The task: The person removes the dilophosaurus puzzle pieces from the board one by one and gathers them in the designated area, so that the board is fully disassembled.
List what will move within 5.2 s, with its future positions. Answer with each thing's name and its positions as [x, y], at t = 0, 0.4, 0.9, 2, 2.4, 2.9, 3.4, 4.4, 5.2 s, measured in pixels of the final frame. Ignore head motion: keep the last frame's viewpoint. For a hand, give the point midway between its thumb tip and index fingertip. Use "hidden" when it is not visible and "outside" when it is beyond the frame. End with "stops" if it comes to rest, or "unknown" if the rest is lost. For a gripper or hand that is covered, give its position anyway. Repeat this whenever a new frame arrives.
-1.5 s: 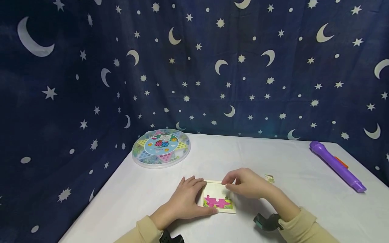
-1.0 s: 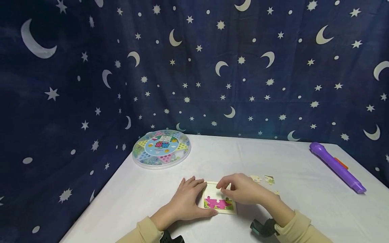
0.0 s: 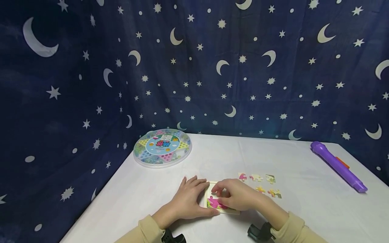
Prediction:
pink and green corner puzzle piece: [212, 202] [212, 203] [213, 203] [212, 202] [212, 202] [213, 201] [222, 196] [242, 196] [248, 202]
right hand: [216, 200] [215, 202] [216, 203] [214, 201] [213, 200] [213, 199] [221, 192] [241, 193] [250, 199]

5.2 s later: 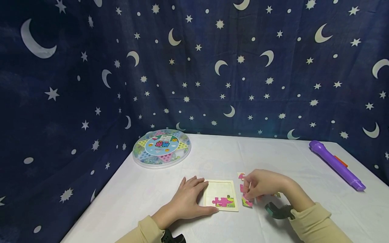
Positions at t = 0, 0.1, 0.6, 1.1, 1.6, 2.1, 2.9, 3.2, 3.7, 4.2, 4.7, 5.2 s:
right hand: [249, 199] [249, 199] [250, 200] [244, 198] [238, 198] [229, 200] [228, 203] stops

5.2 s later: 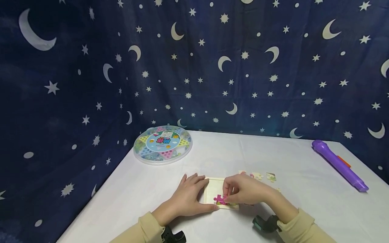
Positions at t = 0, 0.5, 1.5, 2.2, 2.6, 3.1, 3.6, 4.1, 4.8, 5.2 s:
mostly pink edge puzzle piece: [222, 200] [224, 195] [238, 193] [249, 195] [255, 199] [261, 201] [263, 202] [263, 202] hidden hidden
square wooden puzzle board: [220, 193] [220, 193] [217, 185] [217, 185] [217, 185] [217, 185] [217, 187] [217, 187] [221, 195] [220, 195]
right hand: [227, 200] [231, 195] [244, 193] [255, 195] [261, 197] [265, 199] [267, 200] [265, 201] [248, 200] [240, 199]

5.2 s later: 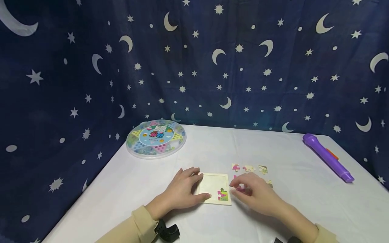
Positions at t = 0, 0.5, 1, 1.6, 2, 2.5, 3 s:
green corner puzzle piece with pink patch: [223, 195] [229, 199] [229, 201] [229, 201] [236, 201] [250, 201] [264, 196]
right hand: [232, 192] [226, 200] [227, 202] [229, 200] [231, 198] [243, 195] [257, 191]

